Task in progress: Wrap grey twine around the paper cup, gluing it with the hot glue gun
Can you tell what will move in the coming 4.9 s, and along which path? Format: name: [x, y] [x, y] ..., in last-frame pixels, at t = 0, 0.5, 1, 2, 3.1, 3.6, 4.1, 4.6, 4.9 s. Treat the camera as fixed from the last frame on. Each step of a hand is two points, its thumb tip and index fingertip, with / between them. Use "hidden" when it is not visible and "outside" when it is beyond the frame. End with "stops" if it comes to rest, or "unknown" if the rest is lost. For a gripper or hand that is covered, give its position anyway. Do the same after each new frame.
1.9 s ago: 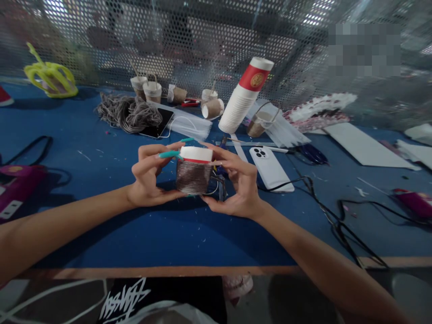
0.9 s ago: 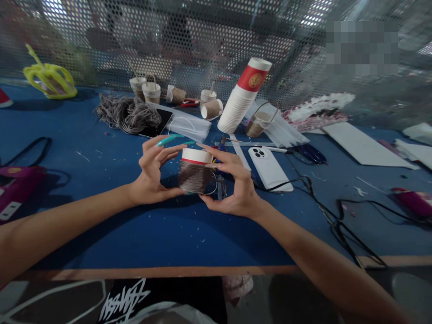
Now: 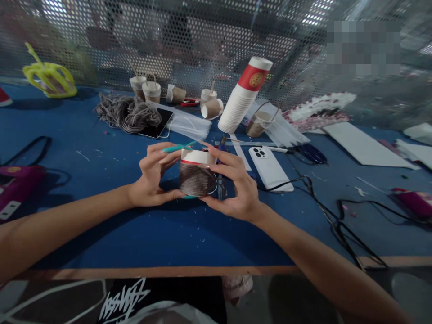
twine-wrapped paper cup: [197, 174] [198, 174] [198, 174] [198, 174] [194, 167] [189, 160] [181, 150] [181, 158] [183, 161]
blue hot glue gun: [221, 178] [221, 178] [221, 178] [221, 178] [221, 178] [221, 178] [224, 160] [281, 133] [253, 156]
grey twine strand: [214, 186] [214, 187] [214, 187] [214, 187] [212, 182] [205, 182] stops
left hand: [183, 197]/[169, 153] [182, 195]/[169, 158] [182, 195]/[172, 162] unknown
right hand: [201, 192]/[206, 168] [202, 193]/[208, 169] [202, 191]/[205, 167] [202, 194]/[218, 170] [201, 187]/[211, 156] [209, 191]/[214, 140] [230, 176]/[234, 165] [252, 152]/[256, 149] [231, 171]/[236, 170]

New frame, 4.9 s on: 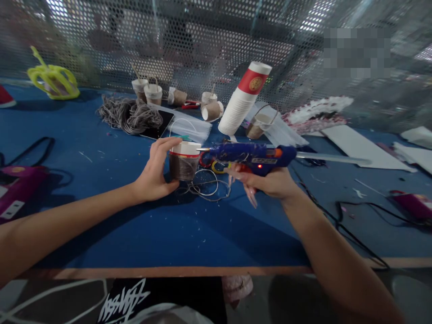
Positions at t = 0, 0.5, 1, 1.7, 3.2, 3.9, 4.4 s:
blue hot glue gun: [253, 157] [240, 164] [240, 164] [241, 164] [252, 158] stops
left hand: [181, 176]/[182, 141] [178, 176]/[186, 142] [183, 177]/[187, 143] [184, 177]/[185, 142] [184, 178]/[172, 143] stops
right hand: [231, 172]/[236, 171] [217, 177]/[227, 182] [220, 176]/[228, 178] [221, 175]/[233, 182] [227, 172]/[244, 181] [232, 171]/[245, 180] [231, 168]/[245, 176]

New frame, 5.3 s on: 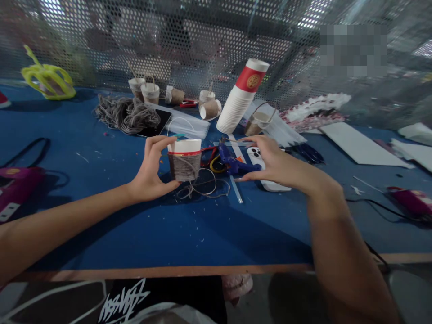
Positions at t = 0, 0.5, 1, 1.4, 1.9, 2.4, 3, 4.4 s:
twine-wrapped paper cup: [185, 161] [182, 158] [184, 159] [187, 164] [192, 170] [192, 170] [192, 169] [194, 172]
blue hot glue gun: [232, 160] [228, 151] stops
grey twine strand: [202, 184] [198, 184] [203, 185] [209, 179] [213, 180] [213, 180] [213, 180] [211, 185]
left hand: [185, 182]/[175, 139] [185, 180]/[170, 137] [187, 182]/[174, 138] [187, 183]/[182, 141] [185, 191]/[173, 156] [184, 190]/[172, 156] [182, 190]/[173, 159] [182, 190]/[180, 165]
right hand: [235, 175]/[237, 142] [197, 167]/[202, 166] [203, 169]/[211, 181] [218, 158]/[224, 176] [219, 154]/[225, 170] [215, 157]/[223, 173] [211, 159]/[218, 172] [211, 168]/[202, 152]

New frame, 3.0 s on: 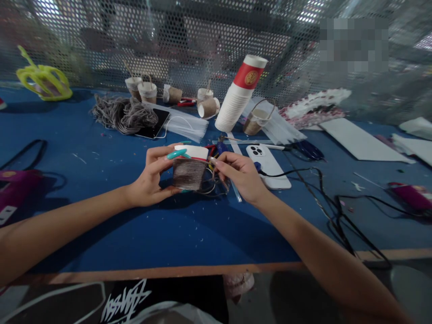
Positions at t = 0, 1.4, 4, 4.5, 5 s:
twine-wrapped paper cup: [190, 168] [192, 171] stops
grey twine strand: [211, 179] [210, 185] [209, 189] [209, 189] [211, 185]
left hand: [181, 189]/[170, 159] [181, 190]/[177, 164] [183, 198]/[171, 167] [185, 198]/[173, 169] unknown
right hand: [209, 158]/[216, 171] [209, 167]/[200, 151] [202, 176]/[202, 158] [201, 176]/[201, 158] [197, 202]/[201, 150]

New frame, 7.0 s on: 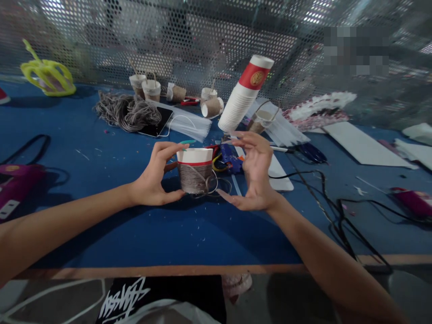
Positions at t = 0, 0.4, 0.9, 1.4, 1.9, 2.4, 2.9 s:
twine-wrapped paper cup: [195, 171] [196, 172] [197, 173] [197, 174] [197, 175] [196, 174] [189, 160]
left hand: [186, 192]/[184, 147] [187, 194]/[188, 153] [186, 196]/[186, 151] [186, 195]/[184, 169] [184, 191]/[191, 179] [186, 193]/[186, 157] [184, 176]/[185, 137]
right hand: [216, 199]/[239, 142] [205, 190]/[208, 146] [211, 182]/[210, 146] [219, 178]/[211, 145] [221, 182]/[211, 149] [230, 162]/[227, 133] [240, 168]/[236, 159]

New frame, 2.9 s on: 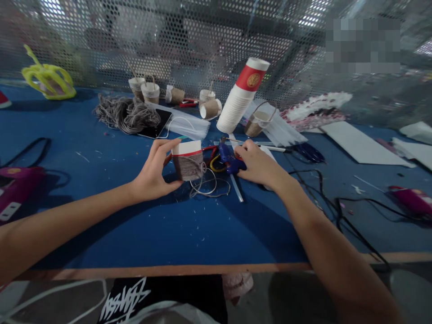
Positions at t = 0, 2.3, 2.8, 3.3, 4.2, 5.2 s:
blue hot glue gun: [230, 159] [245, 160] [248, 158] [249, 157] hidden [228, 153]
left hand: [184, 177]/[184, 139] [176, 178]/[179, 140] [178, 177]/[175, 141] [180, 177]/[173, 141] [182, 183]/[169, 142] [181, 178]/[175, 139]
right hand: [239, 168]/[235, 160] [228, 169]/[236, 181] [231, 168]/[241, 181] [232, 169]/[242, 180] unknown

